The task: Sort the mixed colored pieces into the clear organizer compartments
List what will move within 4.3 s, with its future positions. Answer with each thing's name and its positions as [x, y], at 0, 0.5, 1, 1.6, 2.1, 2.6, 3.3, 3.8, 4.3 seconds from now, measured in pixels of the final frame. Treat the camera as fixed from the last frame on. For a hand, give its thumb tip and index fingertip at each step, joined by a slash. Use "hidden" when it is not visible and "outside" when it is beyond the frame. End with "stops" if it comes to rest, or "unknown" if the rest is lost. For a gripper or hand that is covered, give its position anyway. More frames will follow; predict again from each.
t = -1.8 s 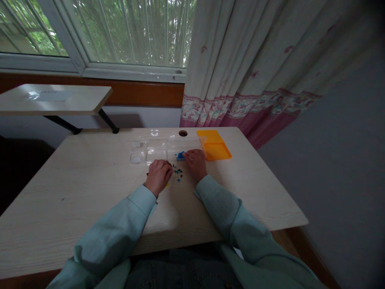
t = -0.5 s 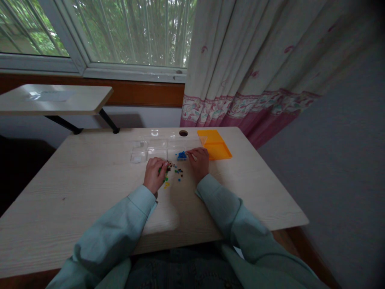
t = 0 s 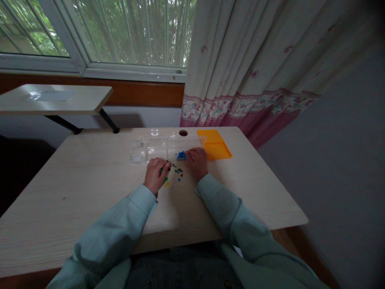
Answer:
left hand: [168, 165]/[171, 166] [177, 177]/[179, 171] [176, 176]/[175, 169] [174, 174]/[172, 173] [170, 165]/[168, 167] [166, 164]/[167, 159] [166, 164]/[169, 160] [167, 166]/[170, 161] [175, 175]/[180, 169]
right hand: [186, 153]/[186, 153] [186, 154]/[185, 154] [186, 154]/[184, 154] [186, 154]/[185, 154] [178, 162]/[176, 160] [172, 171]/[169, 166] [176, 163]/[174, 163] [185, 154]/[184, 153] [184, 154]/[184, 154]

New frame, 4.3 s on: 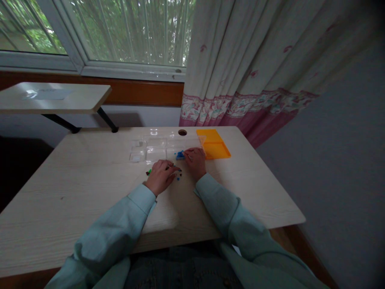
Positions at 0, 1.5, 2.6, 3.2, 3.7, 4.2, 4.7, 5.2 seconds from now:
small blue piece: [178, 179] [178, 179] [178, 179] [178, 179] [178, 179] [175, 174] [172, 169] [169, 165]
left hand: [174, 175]/[179, 169] [172, 168]/[171, 169] [168, 165]/[171, 163] [167, 165]/[171, 164] [175, 174]/[177, 171] [178, 180]/[177, 177] [174, 171]/[173, 171] [168, 164]/[167, 166]
right hand: [184, 153]/[183, 153] [183, 154]/[182, 154] [172, 169]/[170, 168] [185, 153]/[184, 154] [185, 153]/[184, 153] [185, 153]/[183, 153] [184, 154]/[182, 154] [171, 170]/[169, 166]

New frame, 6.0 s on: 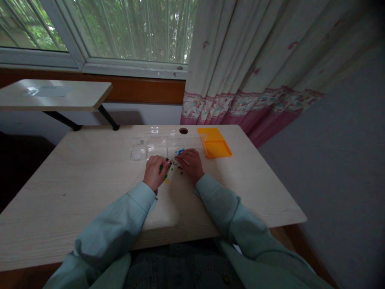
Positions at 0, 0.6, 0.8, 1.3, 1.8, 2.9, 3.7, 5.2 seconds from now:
pile of mixed colored pieces: [169, 171] [169, 171] [169, 171] [169, 171] [169, 171] [169, 171] [169, 171] [159, 171]
left hand: [169, 163]/[167, 167] [168, 162]/[167, 165] [172, 166]/[172, 163] [174, 172]/[175, 167] [174, 173]/[172, 168] [169, 162]/[167, 157] [163, 161]/[166, 157] [153, 172]/[157, 163]
right hand: [177, 158]/[176, 157] [186, 151]/[185, 151] [186, 151]/[185, 151] [185, 152]/[184, 152] [184, 152]/[184, 152] [172, 168]/[170, 164] [182, 154]/[181, 154] [172, 167]/[165, 162]

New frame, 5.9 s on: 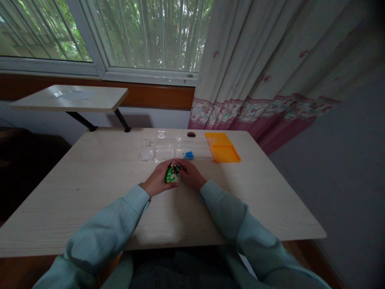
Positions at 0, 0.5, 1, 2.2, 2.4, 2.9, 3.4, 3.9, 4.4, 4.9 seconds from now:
pile of mixed colored pieces: [173, 173] [179, 176] [181, 175] [179, 175] [174, 177] stops
left hand: [177, 186]/[174, 160] [182, 185]/[180, 160] [185, 185]/[185, 159] [183, 177]/[186, 159] [165, 165]/[170, 156] [161, 163]/[164, 156] [162, 164]/[165, 157] [162, 165]/[166, 158] [163, 164]/[165, 154] [173, 185]/[170, 173]
right hand: [183, 171]/[173, 161] [185, 165]/[179, 160] [187, 160]/[181, 158] [193, 157]/[188, 154] [198, 155]/[192, 152] [200, 157]/[194, 153] [205, 154]/[203, 155] [205, 154]/[202, 155] [202, 155]/[198, 152] [179, 175]/[175, 171]

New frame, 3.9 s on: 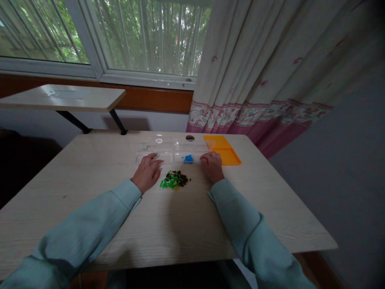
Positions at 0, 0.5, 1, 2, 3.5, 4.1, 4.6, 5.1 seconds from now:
left hand: [159, 170]/[163, 162] [160, 168]/[163, 158] [170, 191]/[168, 178] [169, 178]/[172, 173] [158, 160]/[157, 159] [158, 160]/[157, 159] [157, 160]/[157, 157] [164, 168]/[166, 164]
right hand: [204, 158]/[201, 159] [201, 158]/[197, 155] [177, 180]/[173, 176] [177, 177]/[174, 176] [176, 180]/[173, 178] [175, 182]/[172, 181] [181, 169]/[180, 168] [181, 169]/[180, 167]

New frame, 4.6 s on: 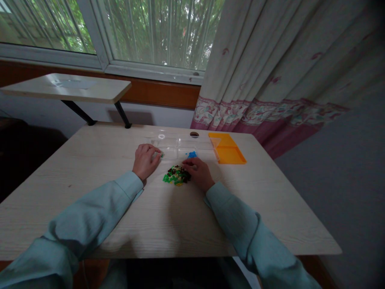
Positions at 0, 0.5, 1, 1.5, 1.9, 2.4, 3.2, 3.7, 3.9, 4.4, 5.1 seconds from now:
small green piece: hidden hidden hidden hidden hidden hidden [164, 178] [187, 158] [187, 158] [184, 161] [177, 167]
left hand: [160, 155]/[160, 152] [167, 163]/[170, 159] [172, 171]/[176, 169] [168, 164]/[170, 163] [160, 153]/[159, 152] [162, 156]/[162, 154] [162, 155]/[163, 154] [161, 155]/[161, 153] [161, 154]/[161, 153] [162, 156]/[164, 151] [172, 172]/[176, 167]
right hand: [184, 165]/[183, 164] [184, 165]/[184, 163] [178, 171]/[177, 171] [179, 171]/[177, 170] [176, 181]/[176, 178] [172, 182]/[170, 176] [165, 181]/[166, 175] [185, 163]/[186, 157] [188, 162]/[187, 157] [186, 163]/[187, 161] [179, 171]/[178, 168]

